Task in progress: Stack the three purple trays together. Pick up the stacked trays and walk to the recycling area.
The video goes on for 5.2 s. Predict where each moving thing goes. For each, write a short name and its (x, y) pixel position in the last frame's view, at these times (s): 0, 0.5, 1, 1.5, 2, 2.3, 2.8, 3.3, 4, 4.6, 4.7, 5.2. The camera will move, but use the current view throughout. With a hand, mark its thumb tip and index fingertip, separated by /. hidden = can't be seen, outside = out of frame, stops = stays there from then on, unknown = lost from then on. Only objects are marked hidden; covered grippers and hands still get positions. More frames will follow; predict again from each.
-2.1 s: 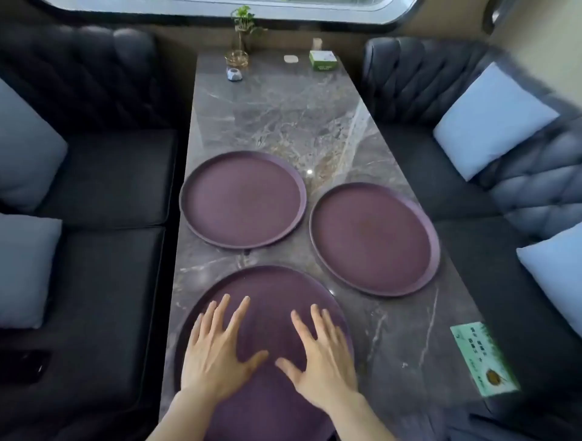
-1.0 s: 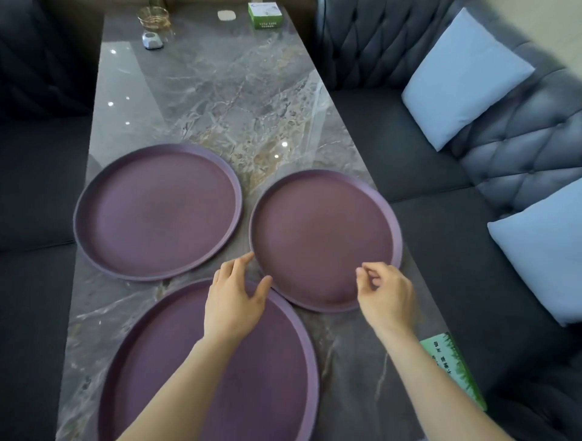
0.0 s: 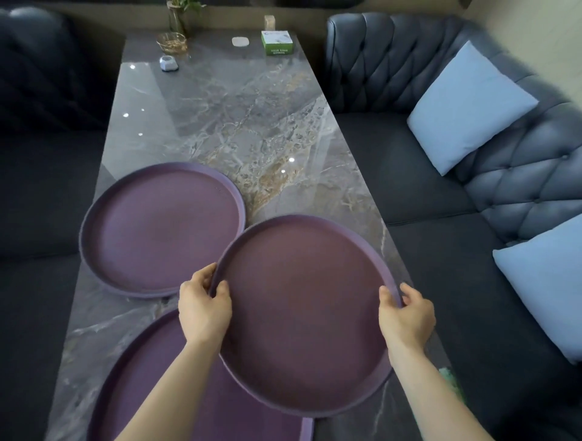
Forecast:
round purple tray: (305, 314) (244, 382) (241, 387) (258, 372) (279, 366) (275, 372) (275, 372) (275, 372) hidden hidden hidden hidden
round purple tray: (162, 229) (162, 229) (162, 229) (162, 229) (162, 229) (162, 229) (167, 226) (201, 267) (238, 392) (237, 383) stops
left hand: (223, 282)/(215, 264) (128, 391)/(105, 375) (131, 416)/(88, 396) (150, 393)/(108, 381) (120, 334)/(111, 371) (80, 258)/(76, 265) (92, 219)/(71, 228) (103, 252)/(87, 249) (152, 377)/(133, 360) (139, 364)/(132, 349) (136, 365)/(132, 350) (135, 365)/(135, 353)
right hand: (384, 287)/(400, 284) (310, 385)/(325, 367) (308, 406)/(312, 376) (319, 379)/(321, 350) (316, 321)/(328, 319) (274, 243)/(281, 242) (221, 196)/(242, 185) (286, 247)/(289, 239) (338, 396)/(339, 381) (335, 380)/(335, 373) (336, 379)/(337, 371) (334, 379)/(338, 365)

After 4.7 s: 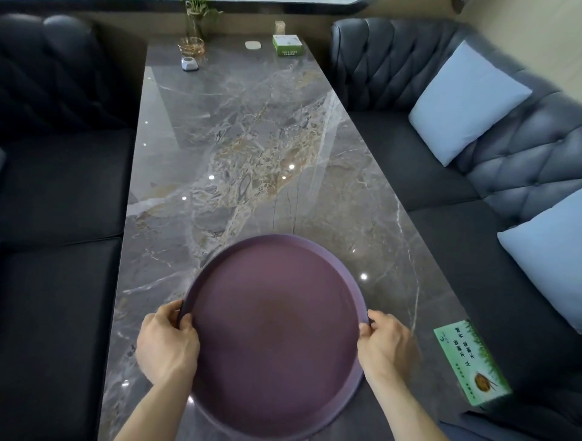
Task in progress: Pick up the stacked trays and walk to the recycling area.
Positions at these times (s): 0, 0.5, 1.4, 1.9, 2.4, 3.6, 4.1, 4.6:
round purple tray: (275, 335) (275, 335) (273, 335) (281, 324) (282, 325) (193, 231) outside outside
left hand: (185, 315)/(179, 303) (185, 314)/(183, 305) (188, 318)/(182, 303) (206, 299)/(190, 300) (201, 297)/(191, 311) outside unknown
right hand: (367, 326)/(367, 320) (365, 327)/(368, 315) (365, 326)/(367, 312) (364, 317)/(377, 313) (369, 314)/(375, 316) (340, 168)/(360, 141) outside unknown

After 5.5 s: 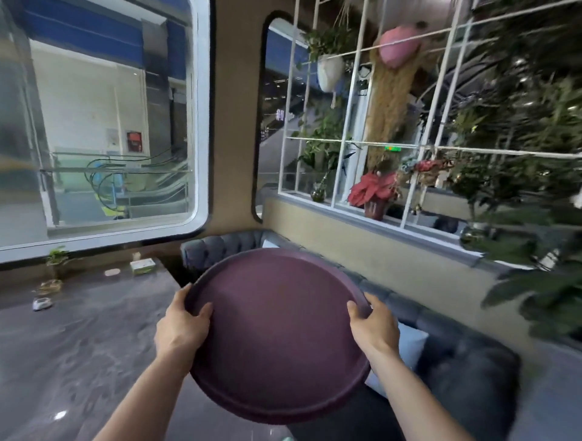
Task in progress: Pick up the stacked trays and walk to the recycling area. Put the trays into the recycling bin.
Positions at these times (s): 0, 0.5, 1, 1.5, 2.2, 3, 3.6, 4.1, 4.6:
round purple tray: (277, 335) (469, 379) outside hidden hidden hidden hidden hidden hidden
left hand: (210, 303)/(192, 285) (403, 320)/(380, 297) outside/(563, 354) outside unknown
right hand: (351, 300)/(362, 295) outside outside unknown

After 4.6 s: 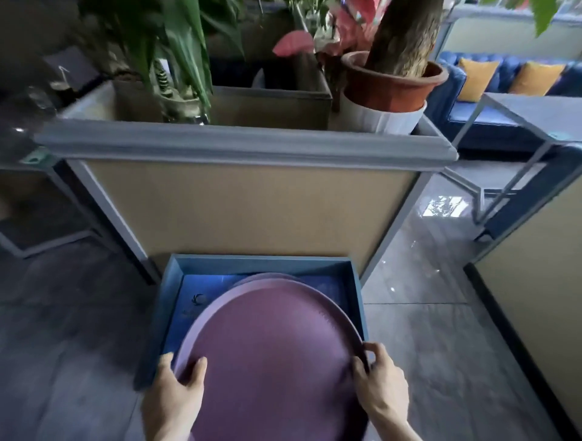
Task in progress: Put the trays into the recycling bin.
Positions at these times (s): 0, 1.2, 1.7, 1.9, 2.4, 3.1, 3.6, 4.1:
round purple tray: (271, 371) (265, 341) stops
left hand: (204, 361)/(180, 361) (212, 334)/(196, 337) (212, 334)/(197, 337) (213, 334)/(197, 338) (213, 336)/(189, 333) (256, 355)/(215, 321) (261, 361)/(232, 322) (273, 374)/(249, 321)
right hand: (356, 360)/(362, 350) (337, 332)/(338, 315) (341, 334)/(335, 328) (341, 335)/(335, 328) (339, 334)/(336, 323) (336, 333)/(336, 316) (287, 368)/(303, 321) (282, 375)/(297, 317)

